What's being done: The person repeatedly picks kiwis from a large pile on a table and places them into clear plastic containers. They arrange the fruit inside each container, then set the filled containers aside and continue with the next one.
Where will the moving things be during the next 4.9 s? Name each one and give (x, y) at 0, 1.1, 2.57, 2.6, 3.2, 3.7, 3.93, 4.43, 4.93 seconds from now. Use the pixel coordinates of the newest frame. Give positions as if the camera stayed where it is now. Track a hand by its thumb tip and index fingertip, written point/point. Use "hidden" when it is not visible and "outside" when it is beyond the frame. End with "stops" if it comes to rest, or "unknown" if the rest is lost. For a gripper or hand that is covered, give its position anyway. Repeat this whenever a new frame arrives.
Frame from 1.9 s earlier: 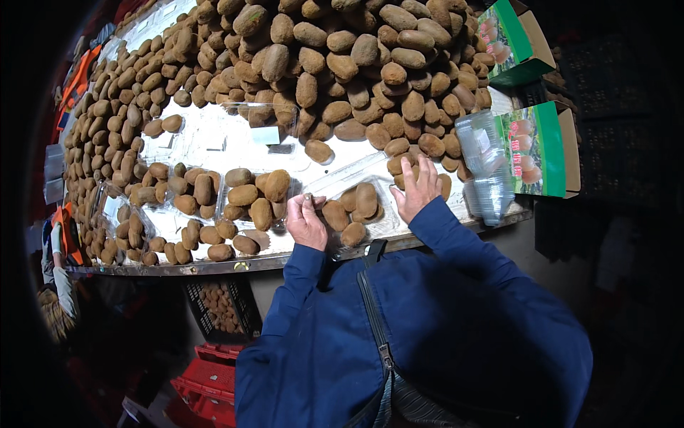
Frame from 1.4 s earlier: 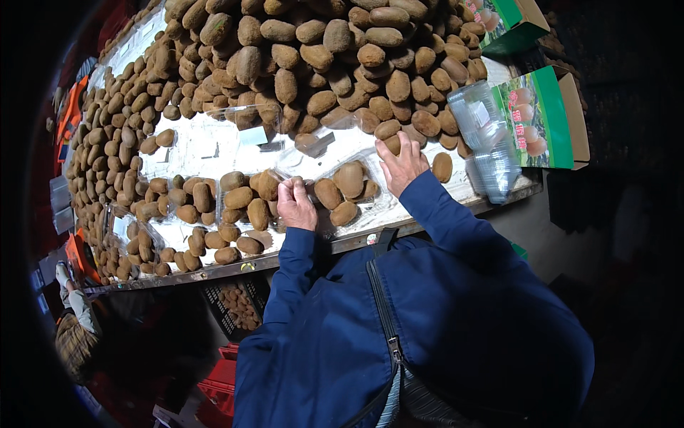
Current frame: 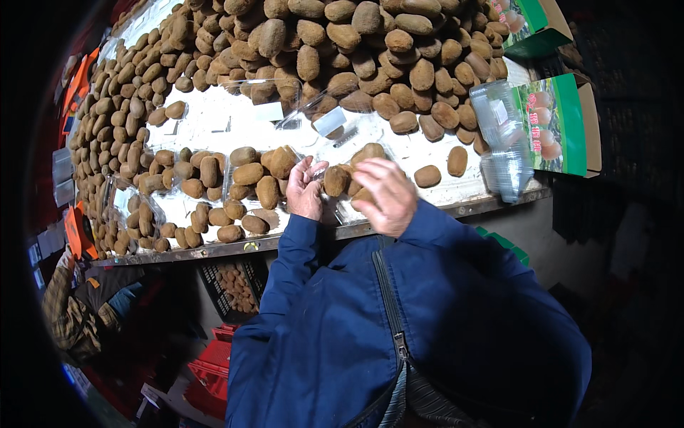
clear plastic clamshell container: (351, 171) (353, 174) (364, 176) (365, 180) (232, 197) (122, 243) (119, 245) (130, 227) (139, 221)
brown kiwi: (427, 177) (380, 173) (390, 171) (390, 171) (390, 171) (390, 171) (390, 171) (390, 171) hidden
left hand: (318, 180)/(309, 157) (330, 197)/(320, 180) (337, 203)/(331, 181) (338, 205)/(331, 182) (217, 234)/(209, 208) (127, 269)/(123, 256) (125, 266)/(121, 255) (131, 248)/(129, 243) (144, 235)/(144, 223)
right hand: (357, 205)/(358, 176) (379, 184)/(386, 160) (389, 143)/(389, 143) (393, 145)/(392, 144) (259, 144)/(252, 131) (118, 213)/(117, 205) (115, 219)/(115, 211) (115, 207)/(114, 195) (228, 178)/(230, 168)

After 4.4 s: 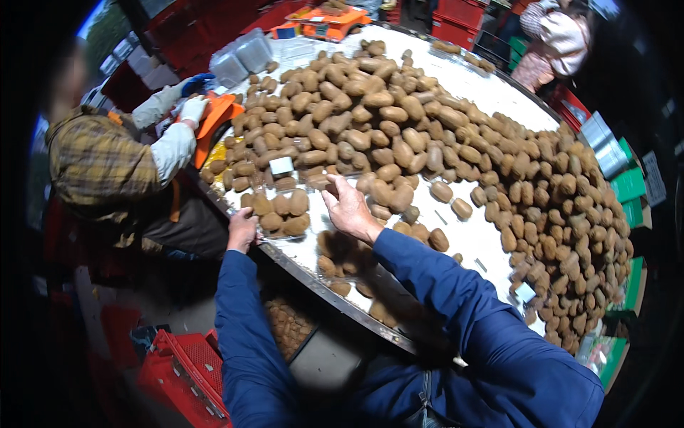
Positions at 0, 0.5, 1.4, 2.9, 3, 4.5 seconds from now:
clear plastic clamshell container: (278, 205) (369, 256) stops
clear plastic clamshell container: hidden hidden (580, 350) (528, 351) (523, 350) (508, 347)
brown kiwi: hidden hidden (555, 344) (555, 344) (555, 344) (536, 363)
left hand: (254, 218)/(253, 210) (356, 270)/(358, 256) (503, 374)/(502, 366) (506, 356)/(508, 344) (501, 351)/(502, 341) (500, 330)/(498, 327)
right hand: (326, 194)/(330, 180) (511, 323)/(513, 317) (574, 350)/(572, 355) (519, 354)/(517, 350) (511, 354)/(510, 349) (516, 363)/(531, 352)

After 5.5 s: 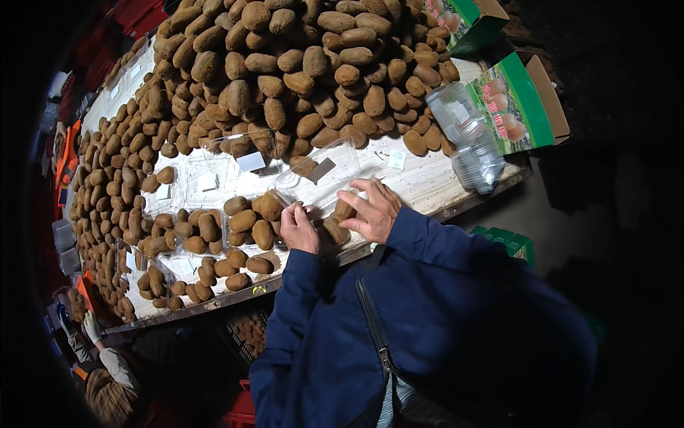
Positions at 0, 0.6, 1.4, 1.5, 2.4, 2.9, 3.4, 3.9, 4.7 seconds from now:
handful of kiwis: (416, 143) (411, 147) (379, 104) (380, 105) (340, 211) (333, 205) stops
pair of kiwis: hidden hidden hidden hidden (374, 127) (366, 128) (378, 195) (371, 194) (160, 270)
left hand: (296, 205)/(299, 204) (297, 207)/(300, 205) (297, 205)/(301, 203) (296, 204)/(300, 202) (296, 200)/(300, 197) (296, 202)/(302, 199) (301, 196)/(302, 193) (316, 212)/(301, 199) (327, 241)/(319, 236)
right hand: (349, 222)/(345, 194) (401, 153)/(411, 132) (370, 111)/(381, 87) (373, 112)/(381, 86) (342, 209)/(342, 183) (356, 144)/(364, 122) (373, 210)/(382, 189) (373, 203)/(376, 190) (367, 167)/(368, 163)

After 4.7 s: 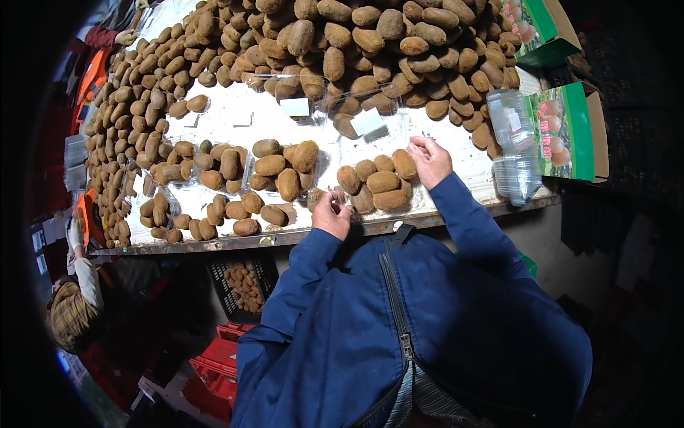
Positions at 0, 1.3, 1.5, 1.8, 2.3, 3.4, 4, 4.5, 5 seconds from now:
clear plastic clamshell container: (374, 173) (202, 192) (159, 211) (139, 228) (139, 219) (127, 224) stops
left hand: (348, 208)/(341, 201) (190, 221)/(187, 203) (154, 238)/(155, 225) (133, 250)/(136, 242) (132, 232)/(138, 228) (236, 205)/(242, 202) (315, 202)/(322, 200) (329, 201)/(335, 199) (344, 199)/(348, 197)
right hand: (410, 145)/(411, 141) (218, 143)/(222, 149) (165, 167)/(168, 169) (136, 196)/(142, 198) (138, 196)/(147, 193) (374, 131)/(376, 128) (498, 131)/(502, 134) (499, 130)/(501, 135) (509, 128)/(511, 132)

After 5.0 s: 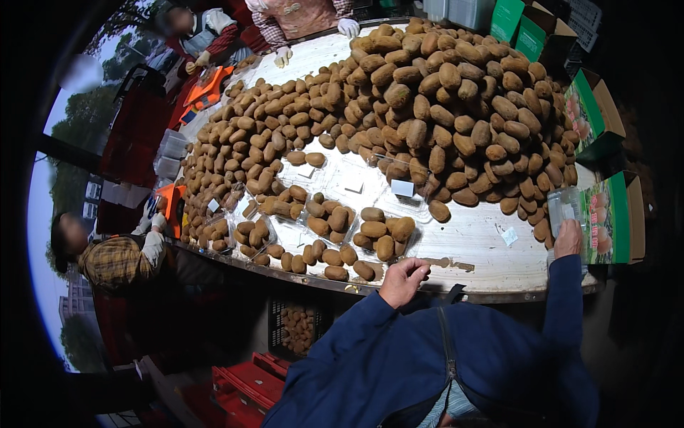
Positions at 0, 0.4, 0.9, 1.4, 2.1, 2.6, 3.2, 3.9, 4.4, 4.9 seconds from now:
clear plastic clamshell container: (565, 212) (566, 212) (566, 213) (572, 215) (530, 226) (445, 258) (437, 266) (443, 268) (434, 271) (436, 273)
handful of kiwis: hidden hidden hidden hidden hidden (518, 132) (514, 140) (508, 195) (491, 229) (487, 241)
left hand: (426, 269)/(428, 268) (427, 265)/(429, 266) (427, 266)/(427, 266) (418, 268)/(421, 268) (460, 270)/(455, 229) (414, 253)/(416, 244) (406, 248)/(405, 246) (409, 255)/(411, 254) (398, 264)/(399, 273) (402, 264)/(403, 271)
right hand: (564, 221)/(566, 225) (567, 219)/(569, 225) (571, 212)/(574, 222) (593, 230)/(590, 234) (532, 232)/(534, 234) (442, 253)/(446, 243) (488, 149)/(504, 131) (500, 205)/(515, 191) (485, 242)/(491, 228) (481, 248)/(495, 228)

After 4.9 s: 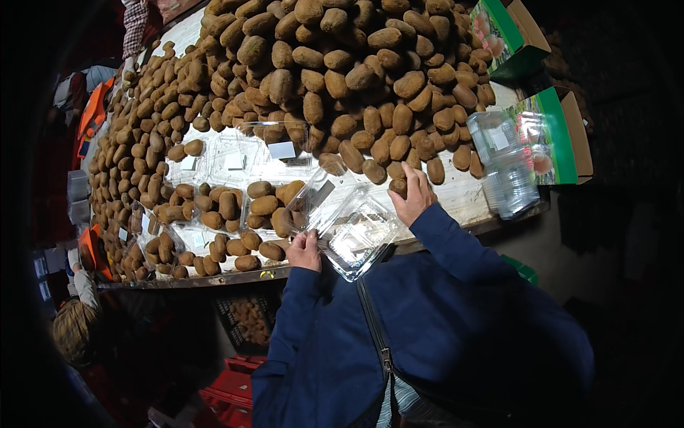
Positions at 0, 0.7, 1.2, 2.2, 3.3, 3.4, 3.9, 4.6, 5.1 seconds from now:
clear plastic clamshell container: (353, 230) (356, 222) (352, 228) (355, 230) (356, 226) (355, 226) (361, 221) (367, 207) (372, 211)
handful of kiwis: (401, 182) (395, 185) (352, 236) stops
handful of kiwis: hidden (390, 150) (391, 154) (355, 218) stops
brown kiwi: hidden hidden hidden (411, 165) (379, 194) (374, 191) (366, 186) (376, 178) (376, 178)
left hand: (312, 231)/(316, 237) (314, 225)/(321, 228) (311, 224)/(317, 228) (318, 220)/(326, 219) (321, 215)/(330, 213) (321, 214)/(329, 212) (327, 210)/(337, 207) (338, 207)/(345, 204) (341, 204)/(351, 204)
right hand: (395, 192)/(405, 167) (395, 179)/(393, 163) (385, 178)/(384, 150) (396, 201)/(398, 180) (372, 223)/(368, 198) (367, 228)/(359, 198) (371, 231)/(354, 209) (255, 272)/(253, 246) (409, 157)/(416, 130)

